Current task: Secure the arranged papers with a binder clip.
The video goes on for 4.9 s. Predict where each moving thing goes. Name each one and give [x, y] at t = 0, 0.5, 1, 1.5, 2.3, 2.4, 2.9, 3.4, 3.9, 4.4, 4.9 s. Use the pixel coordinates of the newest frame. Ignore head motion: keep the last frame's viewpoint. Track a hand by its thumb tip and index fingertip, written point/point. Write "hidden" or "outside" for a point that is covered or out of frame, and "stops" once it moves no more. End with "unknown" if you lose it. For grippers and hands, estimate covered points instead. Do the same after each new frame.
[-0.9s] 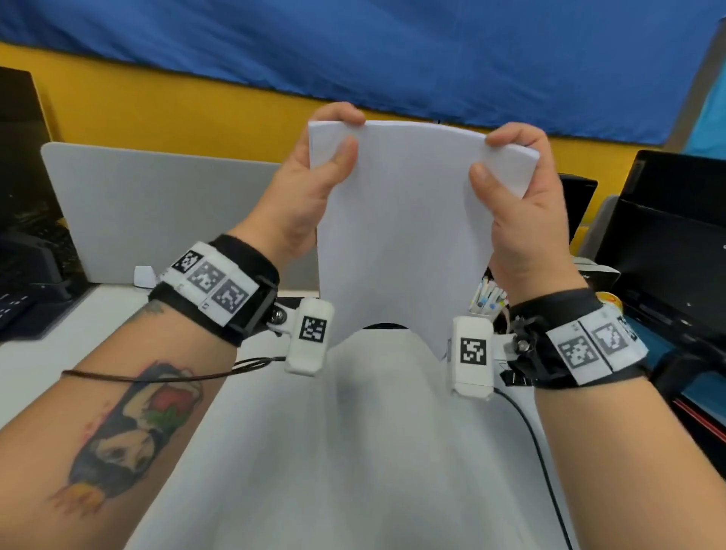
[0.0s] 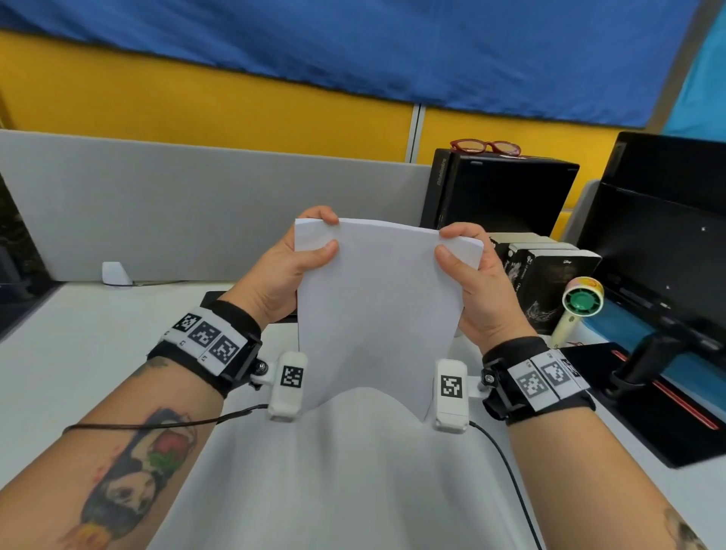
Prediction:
stack of white papers: [380, 312] [378, 310] [379, 310] [380, 309] [371, 307] [370, 307] [365, 307] [375, 309] stops
black binder clip: hidden hidden [490, 346] [508, 220] [363, 192] [358, 187] [321, 200] [369, 230] [389, 234] [396, 238] [396, 239]
left hand: [340, 246]/[335, 222] [342, 240]/[335, 222] [343, 240]/[336, 223] [342, 241]/[335, 223] [341, 243]/[352, 238] [342, 244]/[352, 238] [338, 246]/[351, 238] [346, 246]/[354, 238] [345, 248]/[353, 239] [345, 248]/[357, 241] [352, 311]/[352, 282]
right hand: [438, 249]/[443, 237] [423, 310]/[424, 286] [492, 358]/[480, 337] [500, 227]/[508, 230] [356, 196]/[385, 170] [358, 188]/[386, 167] [324, 192]/[358, 180] [358, 219]/[382, 196] [378, 224]/[392, 203] [379, 182]/[382, 218] [395, 280]/[418, 258]

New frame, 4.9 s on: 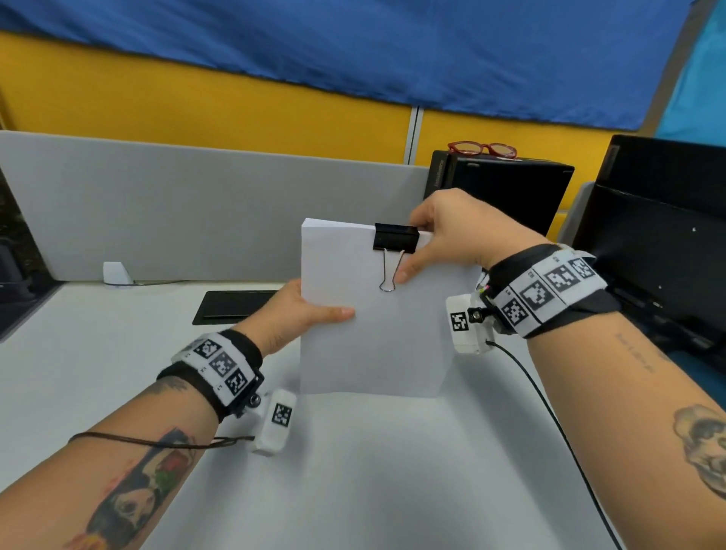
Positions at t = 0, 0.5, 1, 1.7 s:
stack of white papers: [379, 310] [384, 313] [423, 404] [529, 425]
black binder clip: [395, 239] [390, 228] [379, 341] [486, 355]
left hand: [351, 309]/[352, 282] [350, 334]/[350, 323] [387, 425]/[381, 410] [490, 462]/[453, 380]
right hand: [393, 279]/[416, 258] [422, 322]/[422, 311] [468, 401]/[466, 398] [590, 441]/[610, 408]

